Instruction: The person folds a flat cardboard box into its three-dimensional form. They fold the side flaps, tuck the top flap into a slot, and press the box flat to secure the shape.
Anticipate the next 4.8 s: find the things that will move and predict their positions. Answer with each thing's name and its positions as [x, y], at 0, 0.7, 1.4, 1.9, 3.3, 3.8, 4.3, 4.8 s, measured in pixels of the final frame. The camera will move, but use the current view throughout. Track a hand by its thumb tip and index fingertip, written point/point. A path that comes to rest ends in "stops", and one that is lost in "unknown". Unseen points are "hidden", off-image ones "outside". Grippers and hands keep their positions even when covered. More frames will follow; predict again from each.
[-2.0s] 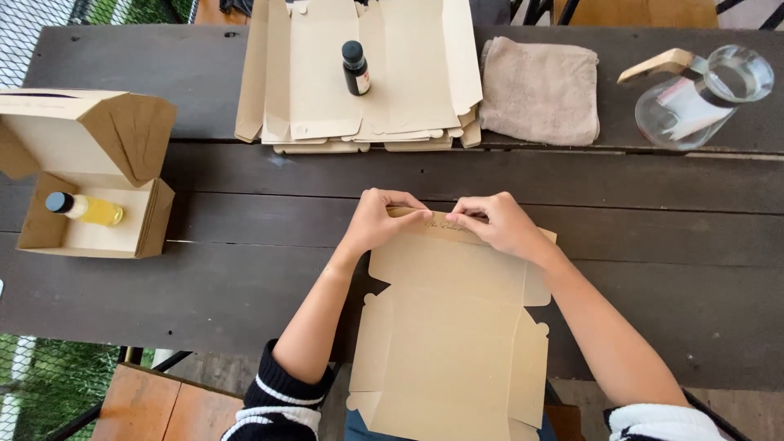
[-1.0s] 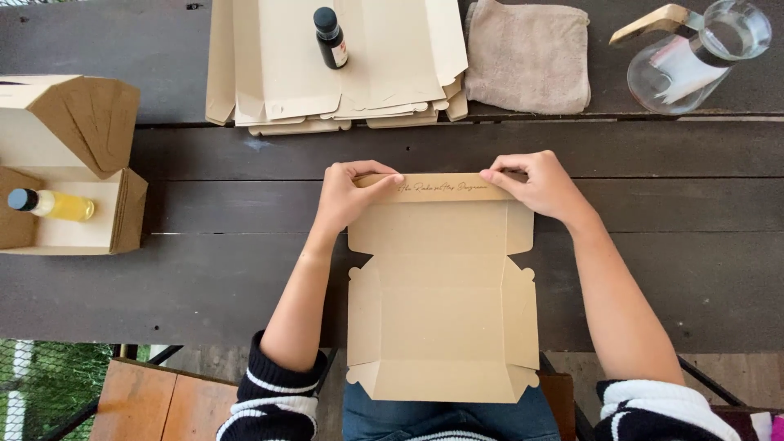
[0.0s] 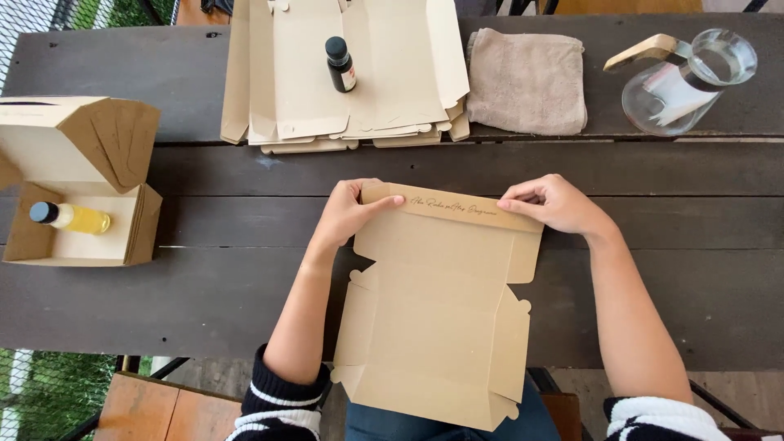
flat brown cardboard box blank with script lettering: [439, 304] [438, 306] [445, 311] [447, 314] stops
left hand: [400, 207]/[391, 200] [412, 202]/[404, 197] [421, 207]/[415, 205] [426, 208]/[420, 206] [427, 207]/[423, 202] [428, 209]/[424, 202] [430, 210]/[424, 204] [432, 214]/[427, 208]
right hand: [499, 205]/[497, 214] [504, 208]/[495, 214] [496, 211]/[485, 210] [484, 208]/[486, 222] [461, 205]/[466, 218] [454, 202]/[459, 215] [446, 198]/[453, 213] [437, 199]/[442, 211]

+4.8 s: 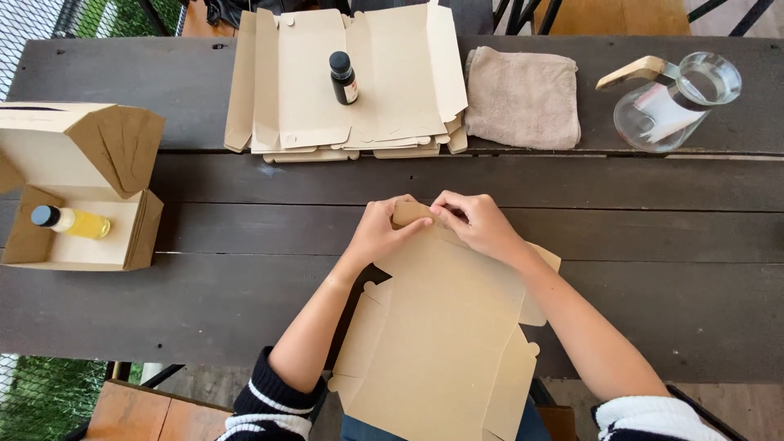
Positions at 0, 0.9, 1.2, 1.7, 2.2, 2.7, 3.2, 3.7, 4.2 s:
flat brown cardboard box blank with script lettering: [443, 328] [445, 332] [442, 330] [435, 315] [437, 314] [430, 324] stops
left hand: [430, 224]/[425, 218] [425, 216]/[425, 223] [418, 212]/[422, 219] [395, 197]/[402, 202] [385, 202]/[377, 191] [475, 260]/[479, 213] [476, 260]/[478, 214] [435, 263]/[433, 219] [403, 262]/[397, 220]
right hand: [435, 210]/[440, 221] [439, 212]/[447, 224] [445, 217]/[452, 226] [483, 213]/[484, 222] [501, 215]/[488, 208] [483, 218]/[481, 210] [482, 227]/[483, 211] [483, 227]/[477, 212] [484, 228]/[476, 213]

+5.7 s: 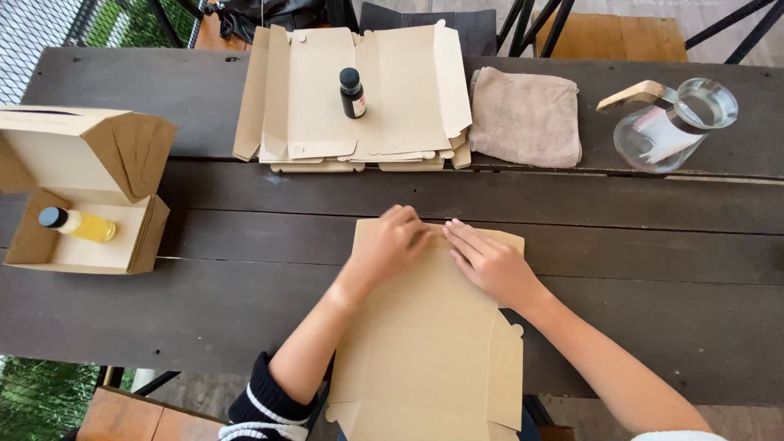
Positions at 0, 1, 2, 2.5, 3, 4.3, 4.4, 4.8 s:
left hand: [428, 235]/[423, 230] [374, 237]/[359, 231] [374, 237]/[355, 225] [374, 236]/[356, 226] [391, 213]/[372, 213] [410, 255]/[413, 219] [404, 248]/[410, 219] [404, 247]/[405, 222]
right hand: [452, 250]/[446, 233] [425, 236]/[412, 233] [389, 242]/[375, 220] [436, 246]/[421, 228] [446, 251]/[432, 230] [442, 251]/[439, 230] [442, 252]/[441, 230] [445, 250]/[444, 226]

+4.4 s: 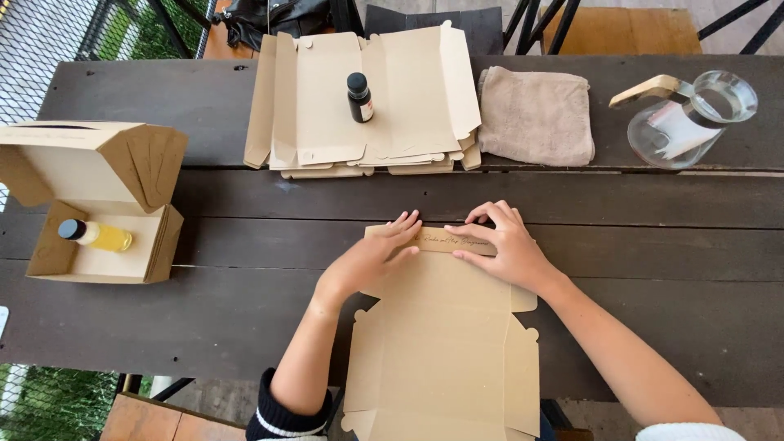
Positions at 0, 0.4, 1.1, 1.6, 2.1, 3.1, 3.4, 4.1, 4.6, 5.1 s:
flat brown cardboard box blank with script lettering: [445, 336] [447, 333] [454, 331] [475, 338] [472, 328] [481, 326] [478, 329] [483, 332] [482, 332] [486, 337]
left hand: [416, 253]/[421, 223] [416, 252]/[416, 226] [402, 227]/[400, 225] [417, 240]/[407, 233] [418, 239]/[413, 218] [423, 232]/[422, 217] [482, 274]/[474, 228] [480, 277]/[475, 228] [480, 276]/[476, 228] [476, 259]/[481, 227]
right hand: [454, 256]/[452, 233] [458, 253]/[456, 229] [503, 228]/[507, 230] [489, 252]/[484, 220] [422, 269]/[420, 231] [474, 264]/[475, 229] [470, 268]/[473, 231] [514, 258]/[522, 227] [487, 257]/[514, 229] [506, 250]/[509, 217]

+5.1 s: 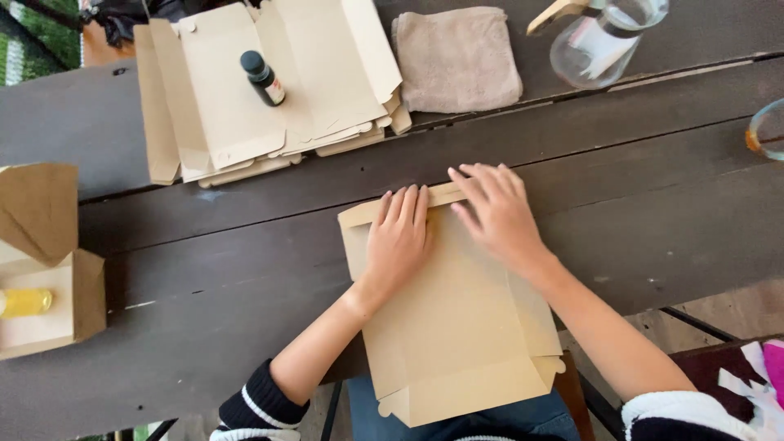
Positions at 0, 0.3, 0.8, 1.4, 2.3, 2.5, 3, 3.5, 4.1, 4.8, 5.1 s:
flat brown cardboard box blank with script lettering: [451, 298] [486, 280] [592, 279] [585, 274] [580, 275] [577, 276] [574, 276] [576, 276] [575, 278] [515, 273] [446, 283]
left hand: [426, 222]/[424, 189] [504, 173]/[515, 166] [644, 179]/[658, 172] [626, 208]/[635, 184] [631, 219]/[643, 188] [630, 221]/[662, 191] [638, 227]/[663, 195] [635, 221]/[633, 184] [578, 190]/[579, 161] [451, 162]/[464, 160] [377, 192]/[384, 176]
right hand: [454, 207]/[449, 173] [568, 185]/[550, 169] [682, 211]/[683, 184] [649, 204]/[655, 183] [667, 200]/[665, 193] [687, 199]/[678, 198] [692, 213]/[692, 209] [674, 208]/[678, 203] [667, 208]/[676, 202] [561, 174]/[550, 168] [465, 183]/[456, 176]

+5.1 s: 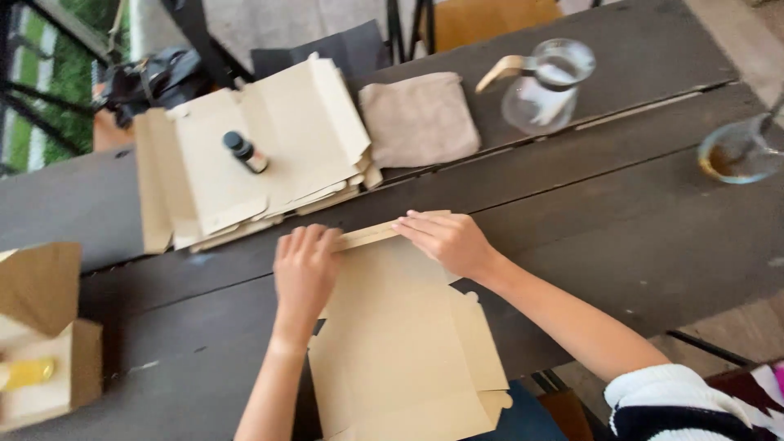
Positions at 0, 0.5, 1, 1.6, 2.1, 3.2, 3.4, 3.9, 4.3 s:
flat brown cardboard box blank with script lettering: [402, 331] [384, 341] [377, 341] [378, 342] stops
left hand: [331, 248]/[334, 233] [398, 271]/[376, 232] [406, 277]/[391, 234] [407, 271]/[390, 234] [363, 267]/[338, 250] [407, 272]/[390, 238] [416, 279]/[397, 236] [400, 281]/[378, 240] [345, 286]/[342, 252]
right hand: [409, 233]/[400, 228] [388, 247]/[386, 244] [397, 242]/[391, 227] [402, 246]/[392, 219] [401, 246]/[393, 222] [401, 244]/[398, 233] [400, 243]/[396, 231] [400, 248]/[393, 222] [398, 245]/[387, 227]

